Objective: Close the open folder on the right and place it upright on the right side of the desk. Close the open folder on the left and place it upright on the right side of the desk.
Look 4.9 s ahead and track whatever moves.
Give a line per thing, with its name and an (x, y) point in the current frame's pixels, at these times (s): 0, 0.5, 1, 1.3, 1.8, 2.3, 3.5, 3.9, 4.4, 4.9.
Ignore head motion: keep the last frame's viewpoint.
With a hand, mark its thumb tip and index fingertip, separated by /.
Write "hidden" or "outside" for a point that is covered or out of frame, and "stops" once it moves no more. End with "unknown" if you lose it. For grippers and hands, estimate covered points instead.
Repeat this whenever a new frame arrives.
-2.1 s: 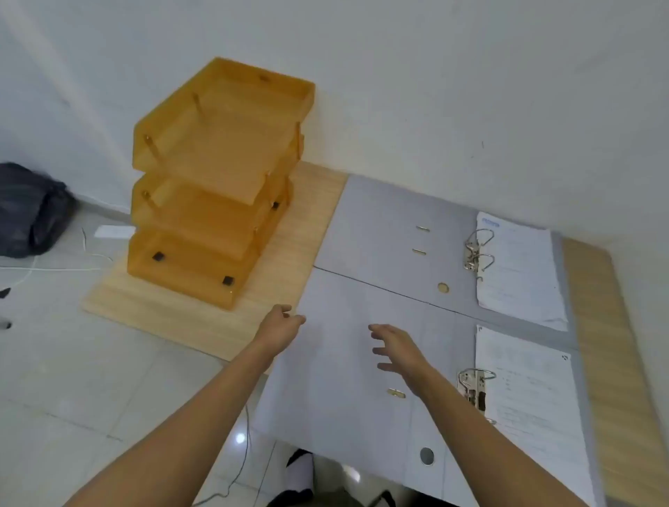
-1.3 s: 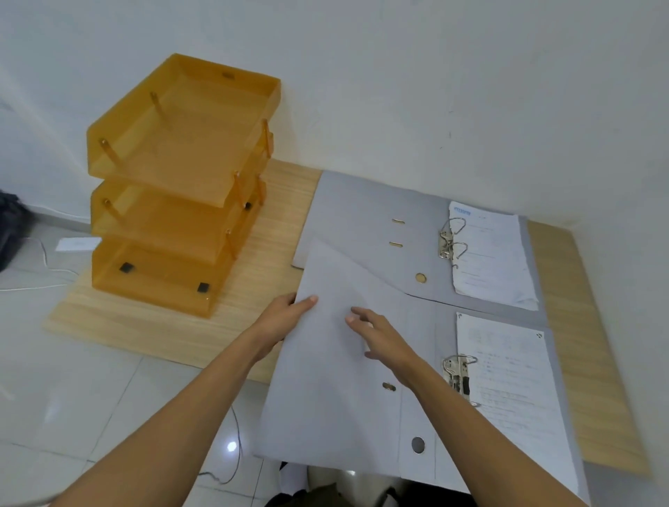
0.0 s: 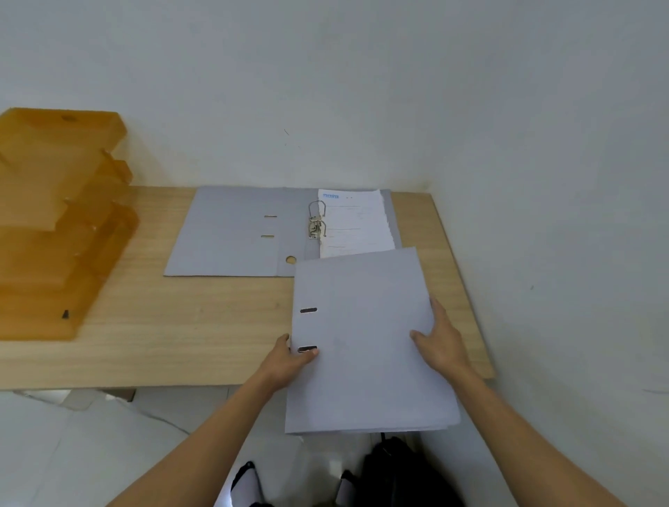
grey lever arch binder: (366, 343) (363, 353) (364, 356) (373, 345) (426, 263) (460, 251) (472, 195) (470, 195) stops
left hand: (317, 347)/(291, 333) (326, 343)/(309, 342) (324, 317)/(328, 337) (357, 306)/(355, 314) (442, 274)/(425, 246) (447, 284)/(449, 222) (466, 209)/(454, 165) (462, 210)/(448, 181) (433, 204)/(437, 188) (288, 229)/(285, 218)
right hand: (412, 332)/(433, 299) (383, 350)/(407, 319) (385, 357)/(409, 329) (400, 330)/(415, 319) (451, 246)/(464, 236) (447, 290)/(450, 264) (473, 200)/(485, 193) (476, 199)/(493, 193) (457, 200)/(462, 193) (344, 224)/(344, 220)

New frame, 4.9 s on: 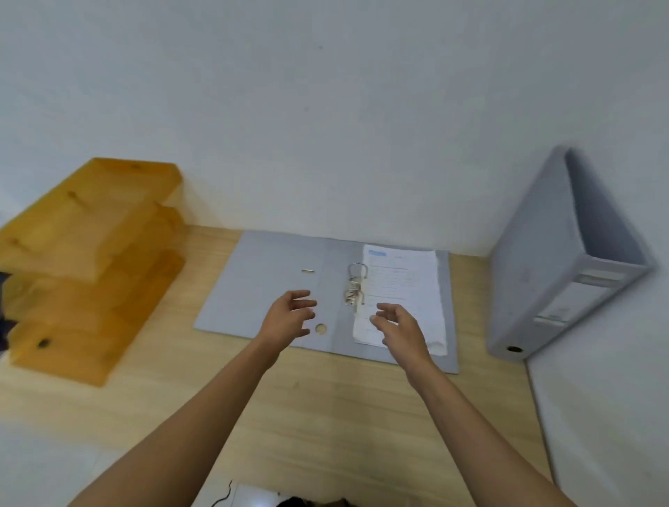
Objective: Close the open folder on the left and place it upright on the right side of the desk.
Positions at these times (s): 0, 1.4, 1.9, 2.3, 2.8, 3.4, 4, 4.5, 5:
grey lever arch binder: (332, 295) (341, 300) (310, 288) (343, 293) (375, 313) (365, 317) (373, 324) (400, 282) (461, 269)
left hand: (308, 313)/(309, 296) (210, 290)/(215, 295) (192, 230)/(219, 239) (303, 294)/(307, 273) (318, 324)/(300, 303) (327, 331)/(308, 302) (327, 297)/(354, 317) (409, 308)/(408, 299) (458, 353)/(441, 278)
right hand: (373, 317)/(375, 307) (257, 295)/(269, 297) (223, 247)/(223, 248) (311, 261)/(318, 256) (402, 335)/(427, 314) (358, 337)/(377, 316) (378, 305)/(388, 306) (420, 267)/(412, 267) (492, 283)/(465, 268)

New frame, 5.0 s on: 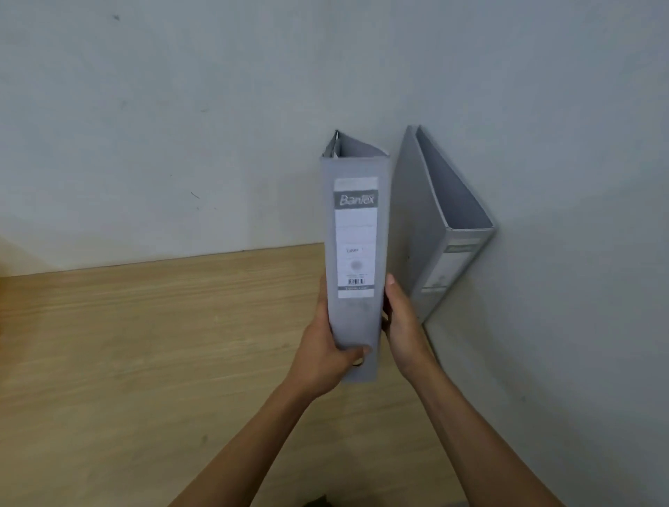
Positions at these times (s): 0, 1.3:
grey lever arch binder: (355, 256) (397, 234)
left hand: (367, 351)/(336, 277) (384, 305)/(363, 244)
right hand: (382, 275)/(356, 264) (414, 279)/(417, 287)

